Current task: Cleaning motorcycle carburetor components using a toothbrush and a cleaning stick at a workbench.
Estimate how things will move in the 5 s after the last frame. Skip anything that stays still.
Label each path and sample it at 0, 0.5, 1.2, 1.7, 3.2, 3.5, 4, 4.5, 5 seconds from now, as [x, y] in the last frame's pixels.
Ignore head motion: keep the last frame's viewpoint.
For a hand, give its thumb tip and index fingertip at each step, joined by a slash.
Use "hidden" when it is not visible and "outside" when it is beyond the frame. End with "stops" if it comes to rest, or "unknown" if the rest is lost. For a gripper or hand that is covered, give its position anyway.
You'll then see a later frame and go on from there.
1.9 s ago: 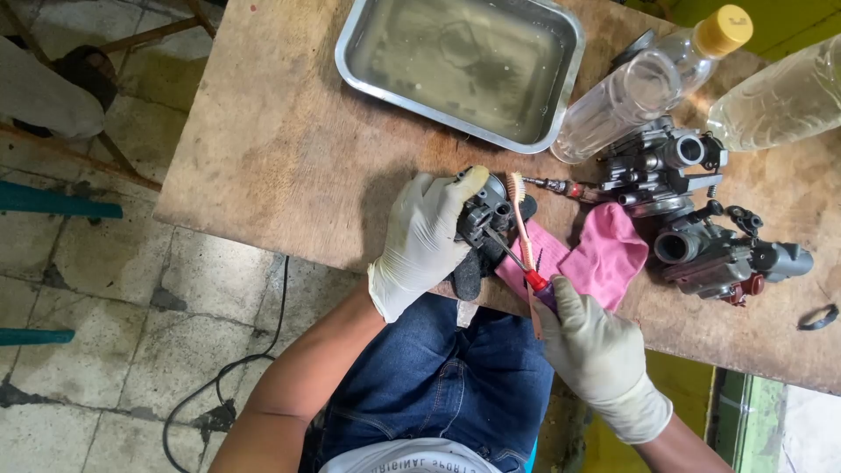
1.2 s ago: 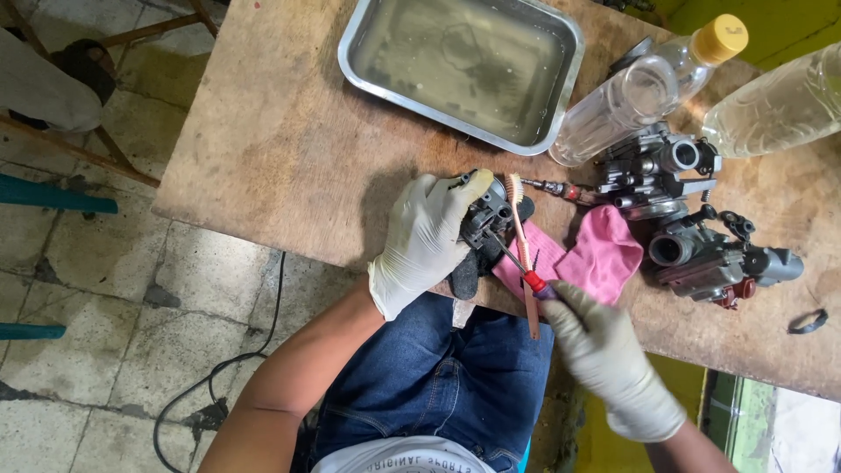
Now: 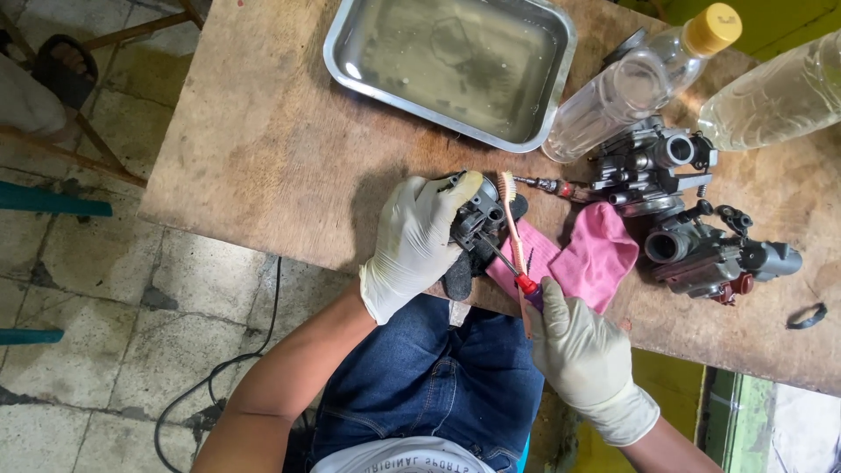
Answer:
small dark grey carburetor body: [476, 214] [477, 214] [477, 216] [477, 214] [464, 204] [462, 204] [451, 191] stops
purple and red screwdriver: [528, 286] [536, 286] [528, 287] [534, 284] [554, 223] stops
pale pink toothbrush: [516, 247] [516, 247] [516, 247] [516, 247] [530, 131] [538, 114] [493, 250] [488, 253] [488, 243]
left hand: [455, 215]/[472, 175] [454, 212]/[475, 176] [458, 210]/[475, 178] [468, 212]/[477, 172] [479, 216]/[458, 156] [475, 215]/[456, 154] [478, 209]/[435, 146] [470, 209]/[436, 145] [469, 196]/[440, 141]
right hand: [528, 306]/[552, 282] [542, 312]/[552, 287] [527, 305]/[549, 275] [546, 300]/[537, 315] [539, 159]/[536, 150] [540, 153]/[533, 125] [506, 297]/[515, 280] [512, 296]/[503, 269] [509, 287]/[500, 265]

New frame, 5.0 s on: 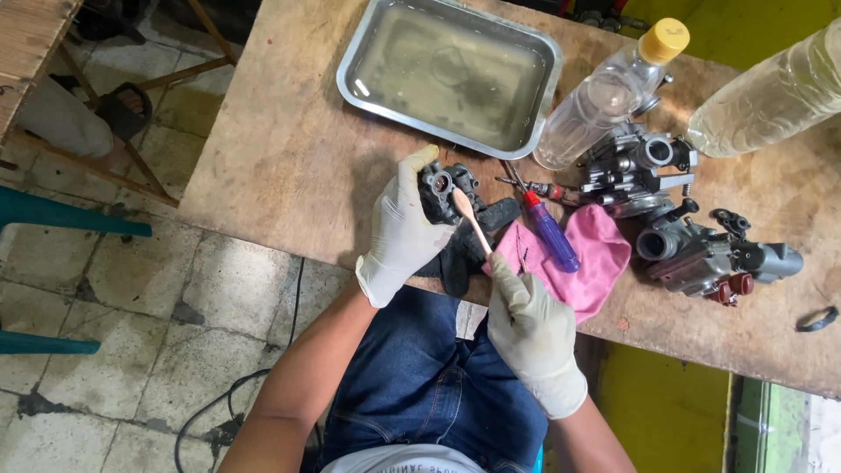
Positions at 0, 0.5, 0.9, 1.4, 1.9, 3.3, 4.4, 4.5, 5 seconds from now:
pale pink toothbrush: [482, 239] [497, 265] [496, 251] [496, 253] [486, 256] [494, 243] [494, 248] [484, 257] [505, 260]
left hand: [462, 195]/[434, 145] [459, 219]/[432, 151] [458, 220]/[431, 152] [465, 216]/[433, 155] [455, 221]/[432, 152] [465, 206]/[433, 145] [458, 218]/[434, 135] [463, 219]/[440, 134] [467, 224]/[438, 141]
right hand: [504, 281]/[494, 259] [515, 308]/[512, 281] [514, 290]/[511, 265] [515, 296]/[512, 270] [497, 293]/[501, 270] [520, 289]/[508, 262] [524, 301]/[508, 269] [513, 301]/[497, 277] [516, 300]/[516, 271]

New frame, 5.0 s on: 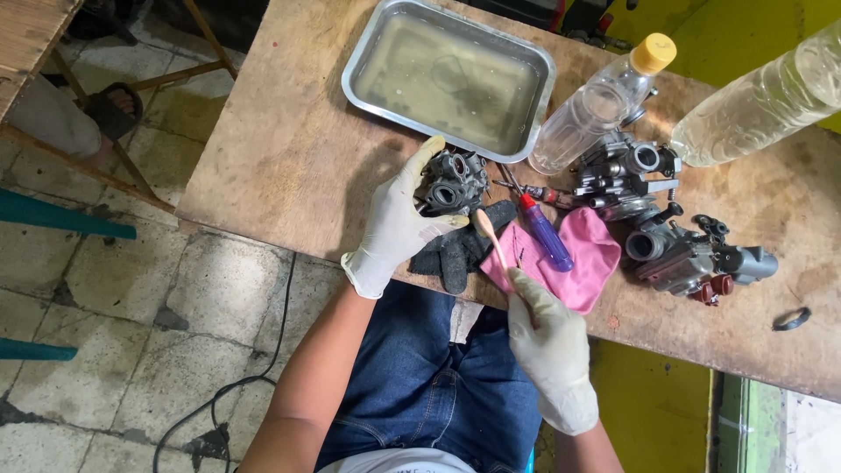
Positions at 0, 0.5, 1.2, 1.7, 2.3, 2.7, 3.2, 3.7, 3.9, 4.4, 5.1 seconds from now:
small dark grey carburetor body: [452, 184] [458, 183] [458, 191] [458, 190] [462, 192] [459, 191] [452, 179] [449, 178] [457, 186] [445, 182] [455, 113]
pale pink toothbrush: [502, 259] [479, 245] [466, 232] [494, 243] [460, 238] [473, 241] [533, 230] [470, 260] stops
left hand: [466, 223]/[440, 141] [476, 224]/[447, 133] [471, 226]/[450, 143] [466, 219]/[448, 144] [458, 221]/[451, 146] [464, 211]/[448, 149] [467, 208]/[431, 139] [461, 212]/[430, 136] [472, 218]/[439, 143] [461, 210]/[420, 134] [432, 202]/[383, 118]
right hand: [512, 297]/[512, 270] [500, 285]/[489, 263] [504, 282]/[490, 258] [523, 296]/[519, 270] [494, 282]/[484, 257] [506, 290]/[504, 261] [541, 274]/[548, 247] [522, 244]/[533, 203] [469, 216]/[485, 152] [447, 209]/[447, 144] [452, 144]/[481, 104]

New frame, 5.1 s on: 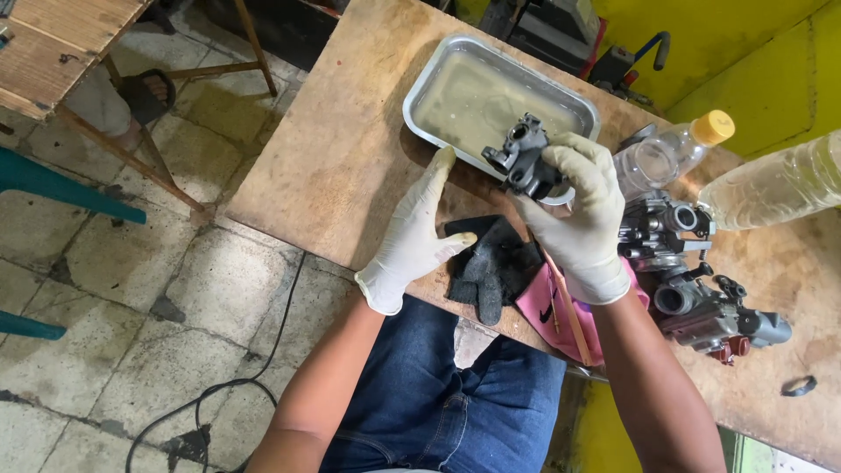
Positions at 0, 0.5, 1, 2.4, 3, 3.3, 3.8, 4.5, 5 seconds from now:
small dark grey carburetor body: [524, 158] [550, 202] [548, 206] [477, 236] [482, 239] [481, 239] [484, 240] [480, 241] [478, 230]
pale pink toothbrush: [562, 292] [562, 292] [562, 292] hidden [562, 278] [568, 275] [568, 193] [580, 190] [538, 273]
left hand: [481, 235]/[449, 152] [480, 240]/[459, 160] [476, 242]/[462, 162] [495, 273]/[488, 215] [488, 276]/[482, 211] [487, 276]/[480, 210] [490, 282]/[484, 216] [489, 278]/[481, 222] [493, 268]/[482, 215]
right hand: [514, 185]/[553, 153] [532, 223]/[555, 213] [532, 241]/[532, 233] [520, 267]/[484, 256] [560, 312]/[565, 291] [573, 306]/[571, 303] [570, 222]/[566, 201] [574, 232]/[568, 204] [539, 317]/[539, 291]

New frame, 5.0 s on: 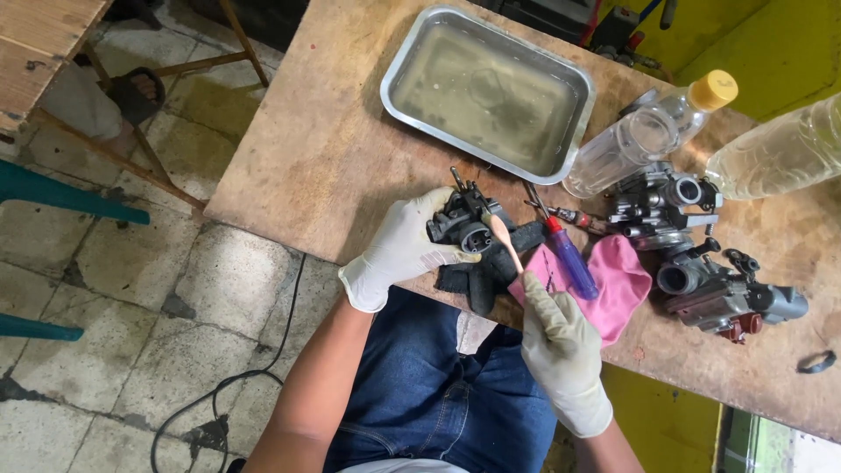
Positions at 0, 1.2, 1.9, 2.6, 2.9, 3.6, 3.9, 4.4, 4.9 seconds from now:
small dark grey carburetor body: [463, 218] [476, 240] [478, 233] [481, 231] [486, 234] [482, 225] [477, 214] [475, 207] [478, 200]
pale pink toothbrush: [518, 265] [536, 257] [468, 285] [498, 269] [487, 278] [485, 275] [499, 283] [499, 273] [488, 251]
left hand: [479, 257]/[468, 202] [486, 259]/[486, 204] [464, 246]/[472, 207] [489, 267]/[474, 205] [481, 262]/[475, 214] [495, 263]/[463, 221] [500, 254]/[469, 222] [487, 264]/[455, 167] [492, 235]/[467, 184]
right hand: [534, 305]/[532, 278] [589, 302]/[541, 265] [497, 346]/[485, 293] [518, 319]/[516, 278] [512, 335]/[505, 294] [500, 331]/[495, 289] [513, 336]/[510, 298] [505, 319]/[512, 292] [506, 310]/[496, 267]

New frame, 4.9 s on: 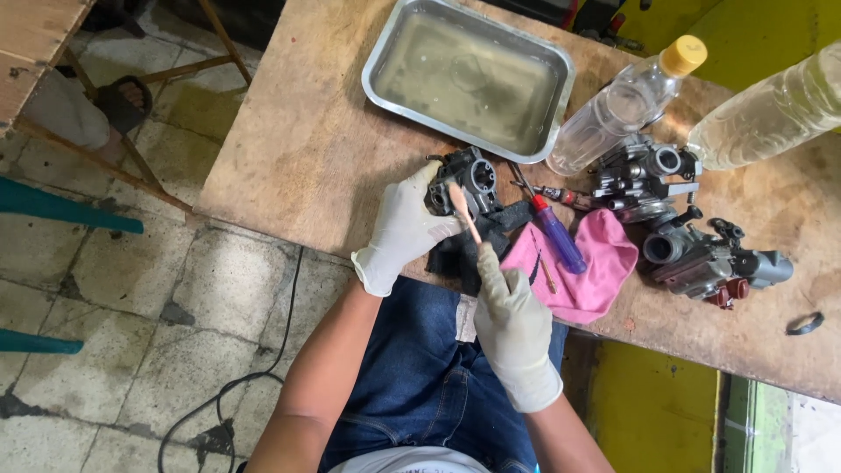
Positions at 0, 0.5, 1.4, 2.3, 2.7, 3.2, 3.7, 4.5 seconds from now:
small dark grey carburetor body: [463, 184] [474, 195] [499, 218] [498, 218] [499, 216] [498, 211] [487, 194] [480, 168]
pale pink toothbrush: [476, 235] [495, 242] [520, 259] [525, 258] [520, 256] [508, 240] [520, 269] [499, 228]
left hand: [478, 217]/[452, 169] [487, 226]/[451, 172] [509, 243]/[499, 182] [511, 244]/[496, 183] [508, 244]/[496, 179] [513, 238]/[498, 178] [500, 239]/[479, 165] [494, 197]/[476, 160]
right hand: [497, 293]/[485, 250] [516, 314]/[510, 256] [522, 315]/[530, 273] [536, 312]/[537, 272] [525, 310]/[530, 269] [511, 289]/[511, 254] [528, 313]/[530, 281] [505, 280]/[506, 246]

